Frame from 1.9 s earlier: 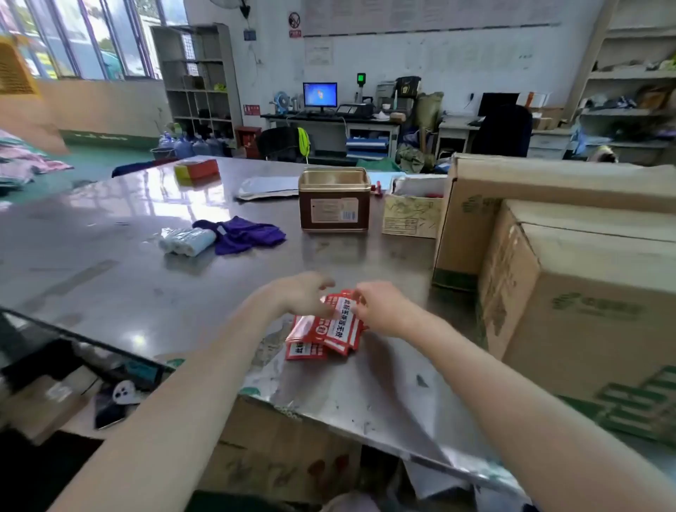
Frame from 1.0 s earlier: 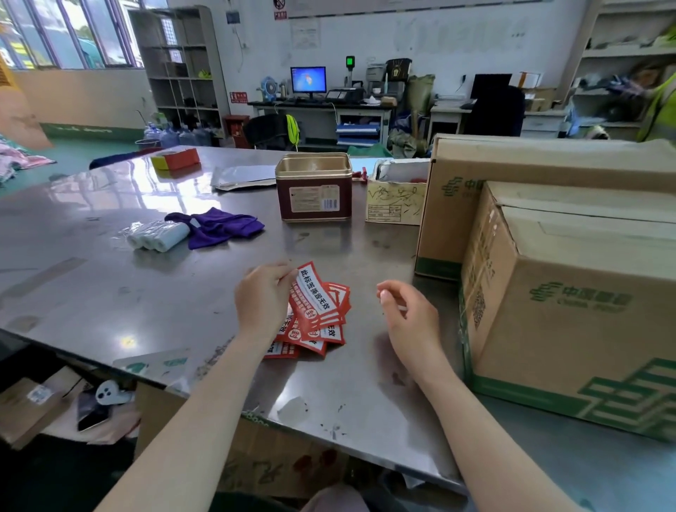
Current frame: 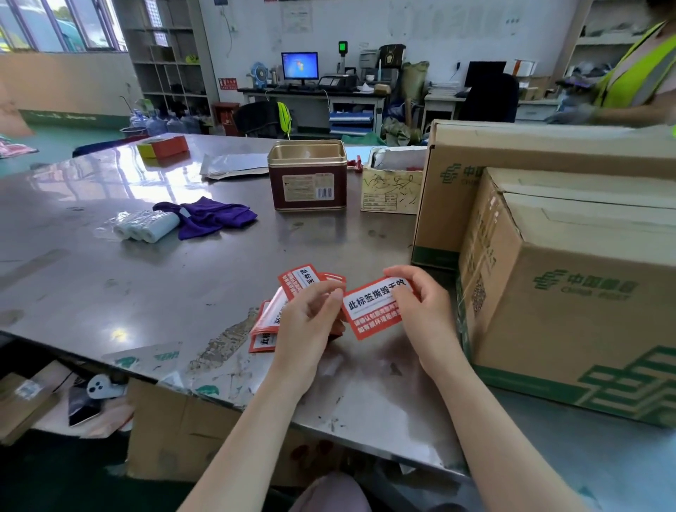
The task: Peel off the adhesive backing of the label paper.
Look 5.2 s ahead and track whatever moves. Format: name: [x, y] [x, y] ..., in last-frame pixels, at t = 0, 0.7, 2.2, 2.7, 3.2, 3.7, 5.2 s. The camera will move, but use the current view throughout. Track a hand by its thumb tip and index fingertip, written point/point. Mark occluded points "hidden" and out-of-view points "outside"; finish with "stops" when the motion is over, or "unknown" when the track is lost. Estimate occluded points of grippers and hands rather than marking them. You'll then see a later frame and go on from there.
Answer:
red and white label sticker: [375, 306] [361, 281] [351, 299] [352, 299] [350, 294] [362, 297] [412, 274]
left hand: [341, 291]/[348, 286] [340, 298]/[345, 287] [346, 298]/[344, 283] [347, 298]/[343, 282] [347, 297]/[341, 288] [353, 301]/[355, 291] [361, 321]/[353, 328]
right hand: [396, 280]/[387, 267] [352, 305]/[351, 276] [360, 300]/[350, 292] [359, 298]/[350, 295] [352, 300]/[348, 296] [366, 285]/[364, 290] [436, 257]/[428, 259]

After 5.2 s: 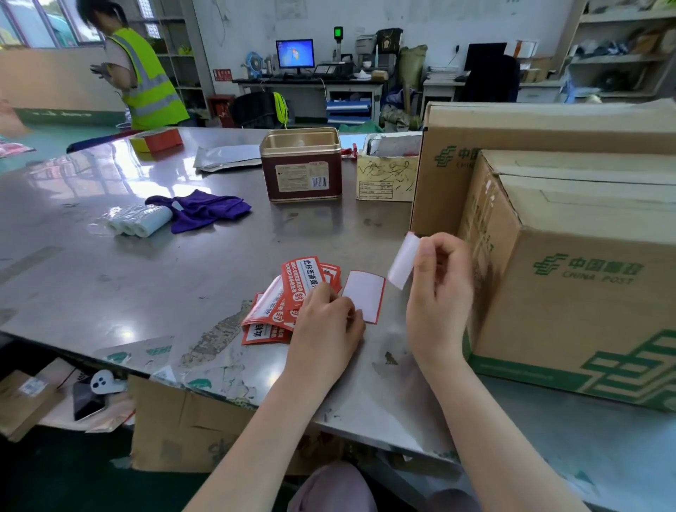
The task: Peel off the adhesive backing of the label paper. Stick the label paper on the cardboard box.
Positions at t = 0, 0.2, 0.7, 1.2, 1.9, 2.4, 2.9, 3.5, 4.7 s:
red and white label sticker: [404, 260] [380, 274] [360, 270] [349, 249] [481, 136] [537, 164] [525, 172] [528, 176] [523, 183]
left hand: [355, 310]/[348, 318] [361, 300]/[355, 293] [366, 300]/[359, 291] [317, 265]/[324, 265] [440, 134]/[437, 158] [487, 161]/[487, 199] [483, 172]/[484, 207] [488, 161]/[480, 135] [445, 184]/[496, 188]
right hand: [428, 242]/[421, 245] [400, 250]/[394, 258] [367, 259]/[368, 280] [382, 239]/[365, 244] [540, 58]/[539, 121] [575, 122]/[571, 155] [565, 126]/[563, 151] [563, 135]/[561, 157] [572, 142]/[569, 158]

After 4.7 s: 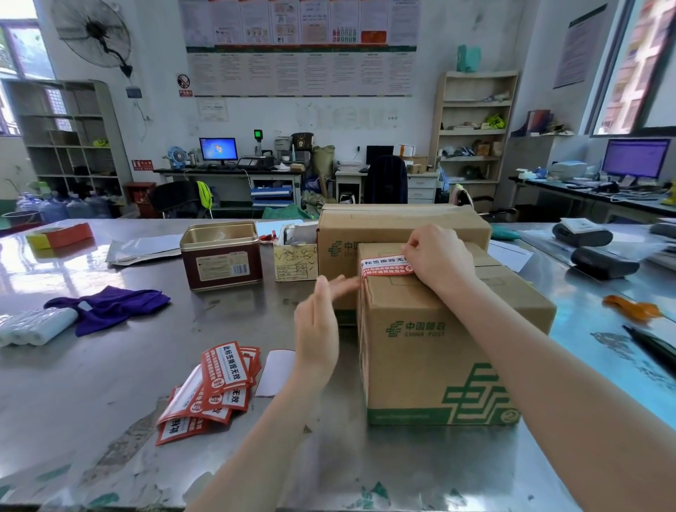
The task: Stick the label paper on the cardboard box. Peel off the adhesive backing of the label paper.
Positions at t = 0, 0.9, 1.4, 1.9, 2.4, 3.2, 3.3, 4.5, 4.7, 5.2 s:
red and white label sticker: [224, 367] [224, 367] [224, 367] [224, 367] [224, 367] [220, 350] [222, 349] [289, 362] [278, 348] [264, 361]
left hand: [322, 277]/[361, 275] [385, 250]/[396, 275] [416, 253]/[423, 269] [369, 265]/[387, 271] [322, 294]/[336, 298] [227, 352]/[216, 340] [221, 350]/[211, 343] [258, 359]/[265, 369] [246, 350]/[256, 356] [257, 357]/[263, 359]
right hand: [407, 240]/[410, 249] [458, 232]/[446, 239] [455, 233]/[438, 240] [428, 266]/[395, 261] [368, 276]/[337, 270] [291, 361]/[274, 365] [294, 352]/[276, 357] [309, 331]/[303, 316] [297, 334]/[298, 312] [269, 361]/[264, 357]

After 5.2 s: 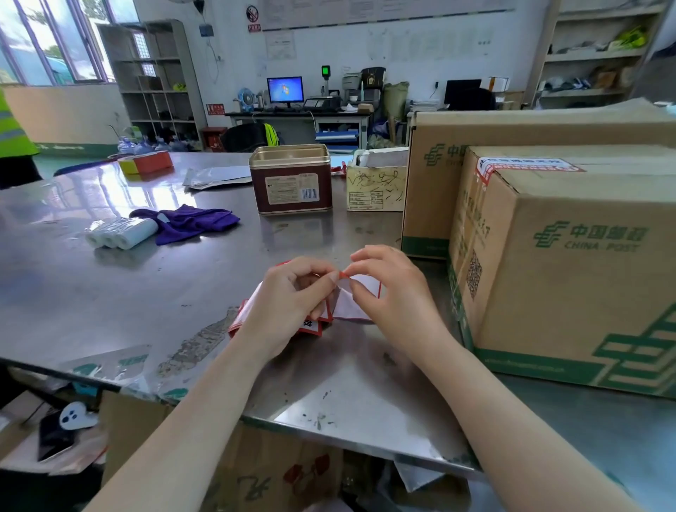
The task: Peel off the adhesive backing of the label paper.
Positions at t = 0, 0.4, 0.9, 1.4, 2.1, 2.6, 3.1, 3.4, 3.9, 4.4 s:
red and white label sticker: [344, 276] [344, 274] [344, 272] [346, 274] [352, 259] [375, 254] [386, 258] [387, 268] [375, 282] [357, 257]
white backing paper with red edge: hidden hidden hidden hidden [313, 259] [311, 261] [322, 264] [352, 275] [362, 305] [362, 305]
left hand: [334, 273]/[341, 276] [333, 272]/[341, 275] [337, 270]/[346, 275] [337, 273]/[347, 274] [289, 251]/[293, 262] [269, 247]/[267, 247] [300, 266]/[317, 257] [330, 268]/[343, 269] [354, 274]/[349, 276] [319, 248]/[323, 250]
right hand: [347, 280]/[341, 275] [350, 278]/[342, 271] [350, 274]/[343, 268] [346, 275]/[343, 273] [372, 248]/[362, 251] [403, 231]/[404, 237] [417, 227]/[414, 228] [401, 227]/[402, 229] [358, 248]/[372, 238] [387, 235]/[394, 239]

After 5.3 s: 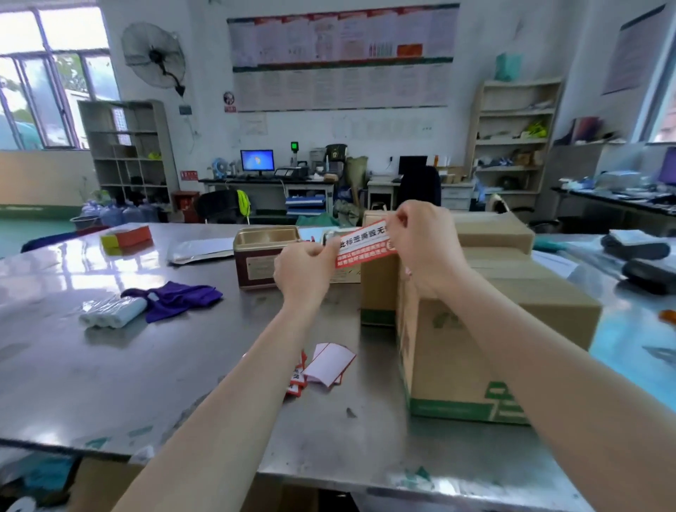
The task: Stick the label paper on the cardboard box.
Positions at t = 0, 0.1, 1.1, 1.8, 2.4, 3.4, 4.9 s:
red and white label sticker: [365, 243] [399, 233] [480, 265] [481, 268] [486, 269] [493, 269] [493, 269]
left hand: [339, 230]/[339, 256] [371, 218]/[367, 245] [451, 257]/[452, 260] [454, 247]/[450, 261] [496, 287]/[470, 267] [517, 288]/[487, 264] [412, 278]/[402, 264]
right hand: [391, 207]/[394, 229] [429, 205]/[436, 231] [511, 235]/[509, 256] [511, 239]/[511, 259] [509, 245]/[511, 261] [562, 237]/[551, 258] [448, 271]/[426, 272]

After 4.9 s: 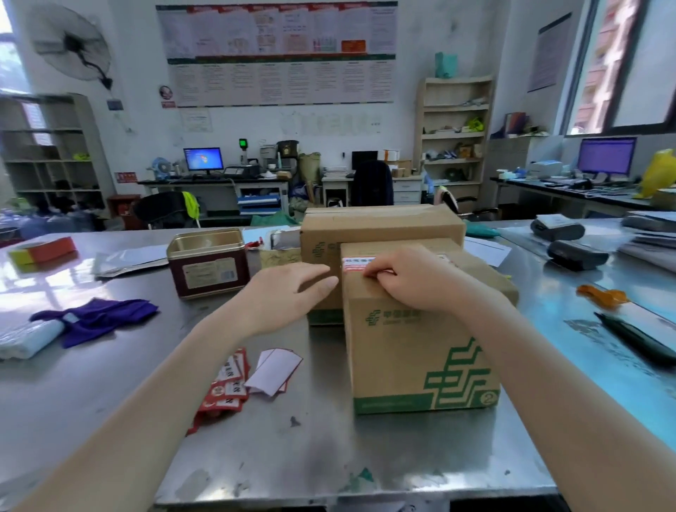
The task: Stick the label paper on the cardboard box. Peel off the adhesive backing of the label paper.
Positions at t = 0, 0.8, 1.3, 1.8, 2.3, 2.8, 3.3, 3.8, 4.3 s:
red and white label sticker: hidden [221, 364] [220, 340] [259, 340] [276, 341] [249, 351] [252, 355] [253, 352] [261, 351]
left hand: [340, 278]/[334, 263] [215, 357]/[206, 333] [205, 325]/[210, 320] [238, 346]/[241, 334] [242, 351]/[252, 353] [241, 354]/[252, 352] [243, 355]/[254, 357] [250, 356]/[259, 354] [243, 355]/[252, 356]
right hand: [377, 267]/[358, 270] [247, 359]/[245, 364] [266, 342]/[262, 336] [278, 333]/[284, 315] [294, 325]/[292, 307] [252, 360]/[247, 350] [256, 354]/[251, 352] [252, 353]/[248, 354] [275, 337]/[270, 347]

